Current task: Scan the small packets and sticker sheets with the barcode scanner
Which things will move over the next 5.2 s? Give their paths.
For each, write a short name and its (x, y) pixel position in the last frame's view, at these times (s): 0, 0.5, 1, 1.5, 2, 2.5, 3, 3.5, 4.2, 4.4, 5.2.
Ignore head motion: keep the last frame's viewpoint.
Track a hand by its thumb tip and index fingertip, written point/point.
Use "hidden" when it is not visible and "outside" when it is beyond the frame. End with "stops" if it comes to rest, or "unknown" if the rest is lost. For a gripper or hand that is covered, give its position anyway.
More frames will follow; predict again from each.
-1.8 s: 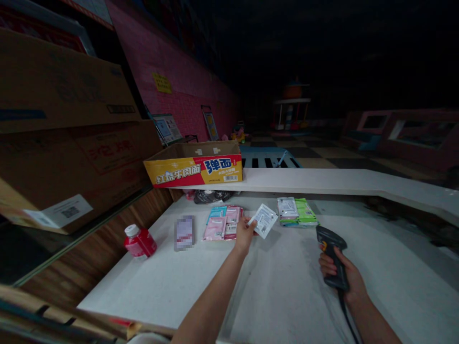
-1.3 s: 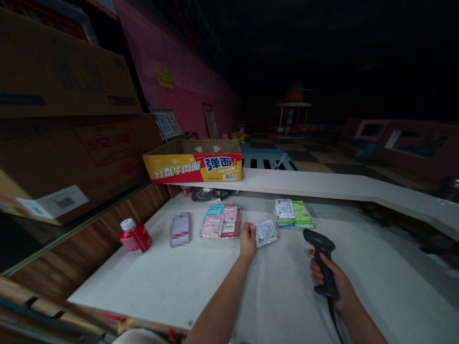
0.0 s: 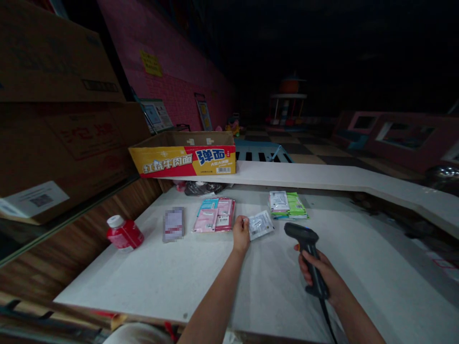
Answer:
black barcode scanner: (309, 255) (319, 244) (320, 242) (319, 242) (319, 241) (319, 241) (320, 244) (322, 247) (322, 247) (322, 248) (303, 262)
small white packet: (260, 225) (263, 219) (283, 199) (287, 195) (290, 198) (293, 198) stops
small pink packet: (205, 220) (205, 220) (205, 220) (205, 220) (205, 220) (205, 220) (205, 220) (206, 218) (207, 215) (220, 212) (254, 223)
left hand: (248, 218)/(248, 223) (258, 220)/(253, 223) (286, 201)/(277, 205) (288, 201)/(286, 204) (289, 208)/(289, 198) (292, 208)/(292, 198) (281, 208)/(279, 198) (222, 215)/(220, 207) (210, 220)/(202, 215) (218, 214)/(212, 210) (250, 225)/(247, 226)
right hand: (300, 250)/(296, 249) (319, 237)/(310, 238) (319, 235)/(310, 236) (318, 235)/(311, 236) (318, 235)/(311, 235) (318, 234)/(311, 236) (318, 238)/(312, 237) (319, 243)/(313, 239) (319, 246)/(314, 241) (319, 244)/(314, 240) (293, 262)/(290, 255)

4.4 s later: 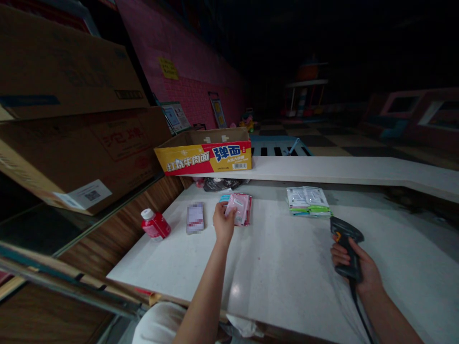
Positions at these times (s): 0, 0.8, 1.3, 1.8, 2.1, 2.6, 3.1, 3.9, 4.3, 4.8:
black barcode scanner: (349, 246) (326, 259) (322, 267) (332, 237) (339, 234) (337, 233) (336, 233) (338, 234) (340, 238) (341, 239)
small pink packet: (237, 205) (271, 218) (270, 217) (272, 218) (275, 214) (297, 190) stops
left hand: (235, 208)/(230, 204) (267, 219)/(264, 220) (267, 219)/(264, 219) (268, 218)/(264, 219) (268, 215)/(265, 218) (291, 189)/(289, 192) (298, 199)/(291, 190) (275, 200)/(275, 192) (232, 203)/(226, 201) (228, 205)/(219, 200)
right hand: (345, 242)/(338, 237) (315, 258)/(311, 251) (310, 263)/(309, 264) (329, 232)/(318, 231) (338, 229)/(326, 228) (336, 227)/(323, 227) (334, 225)/(323, 226) (335, 228)/(325, 228) (337, 232)/(328, 230) (338, 233)/(328, 231)

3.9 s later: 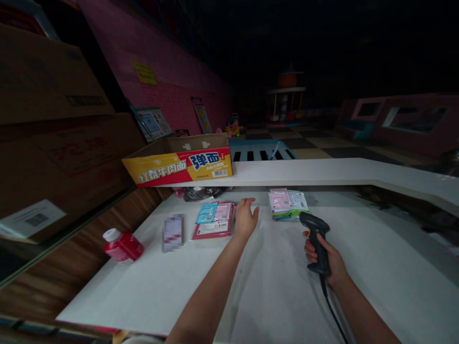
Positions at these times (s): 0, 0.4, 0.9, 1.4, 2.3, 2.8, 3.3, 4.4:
black barcode scanner: (318, 240) (320, 244) (321, 244) (320, 242) (304, 255) (295, 272) (314, 251) (327, 242)
small blue packet: (207, 213) (210, 210) (207, 209) (232, 207) (253, 219) hidden hidden (292, 194)
left hand: (257, 208)/(257, 200) (213, 215)/(207, 213) (209, 217)/(199, 213) (225, 208)/(224, 207) (243, 222)/(243, 225) unknown
right hand: (315, 234)/(306, 234) (316, 237)/(309, 236) (318, 239)/(309, 237) (317, 237)/(309, 236) (295, 249)/(290, 248) (286, 261)/(282, 265) (307, 246)/(301, 247) (327, 235)/(317, 236)

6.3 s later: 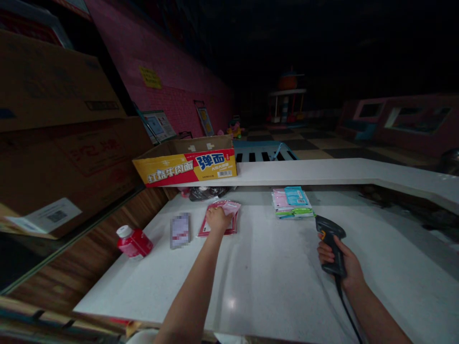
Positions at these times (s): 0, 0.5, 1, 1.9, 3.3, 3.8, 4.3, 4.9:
black barcode scanner: (332, 243) (333, 244) (329, 244) (305, 259) (319, 232) (320, 231) (321, 232) (322, 238)
small pink packet: (230, 207) (232, 204) (261, 217) (257, 216) (283, 192) (286, 192) stops
left hand: (231, 214)/(221, 211) (230, 207)/(228, 206) (258, 223)/(255, 224) (254, 225)/(252, 225) (281, 194)/(278, 197) (285, 198)/(280, 196) (279, 200)/(279, 197) (249, 221)/(252, 217)
right hand: (331, 238)/(323, 236) (331, 238)/(324, 235) (326, 237)/(317, 237) (293, 256)/(293, 256) (318, 226)/(308, 226) (318, 225)/(307, 226) (319, 226)/(309, 225) (318, 233)/(309, 232)

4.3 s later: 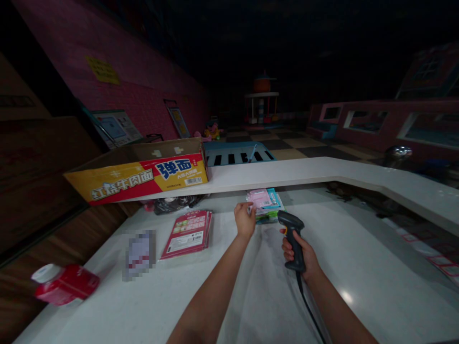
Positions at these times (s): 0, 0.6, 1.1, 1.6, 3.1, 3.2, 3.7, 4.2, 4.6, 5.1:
black barcode scanner: (293, 238) (295, 245) (296, 247) (296, 248) (288, 262) (287, 271) (285, 281) (298, 259) stops
red sticker sheet: (188, 232) (188, 232) (188, 232) (187, 239) (216, 237) (216, 236) (214, 241) (218, 254) (232, 239) (225, 241)
left hand: (253, 208)/(253, 204) (221, 235)/(224, 230) (194, 247)/(173, 242) (189, 247)/(177, 239) (219, 246)/(219, 238) (219, 246)/(219, 238) (220, 246)/(220, 238) (224, 244)/(222, 239) (240, 245)/(233, 233) (236, 243)/(236, 232)
right hand: (292, 232)/(282, 232) (291, 240)/(283, 239) (292, 243)/(285, 241) (293, 243)/(285, 240) (278, 261)/(274, 255) (276, 269)/(273, 263) (271, 280)/(272, 276) (292, 252)/(286, 251) stops

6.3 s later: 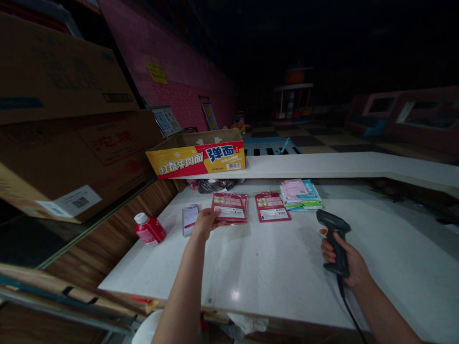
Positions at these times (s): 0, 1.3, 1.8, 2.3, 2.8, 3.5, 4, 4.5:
black barcode scanner: (336, 239) (298, 246) (341, 226) (353, 228) (351, 227) (351, 231) stops
red sticker sheet: (229, 207) (235, 198) (259, 200) (265, 202) (274, 204) stops
left hand: (224, 208)/(220, 211) (231, 217)/(230, 212) (249, 217)/(248, 212) (261, 207)/(258, 205) (264, 216)/(262, 211) (232, 215)/(217, 210) (228, 219)/(212, 213) (223, 219)/(214, 219)
right hand: (331, 233)/(322, 233) (286, 246)/(285, 244) (338, 221)/(327, 220) (354, 221)/(342, 220) (352, 221)/(341, 221) (349, 227)/(339, 224) stops

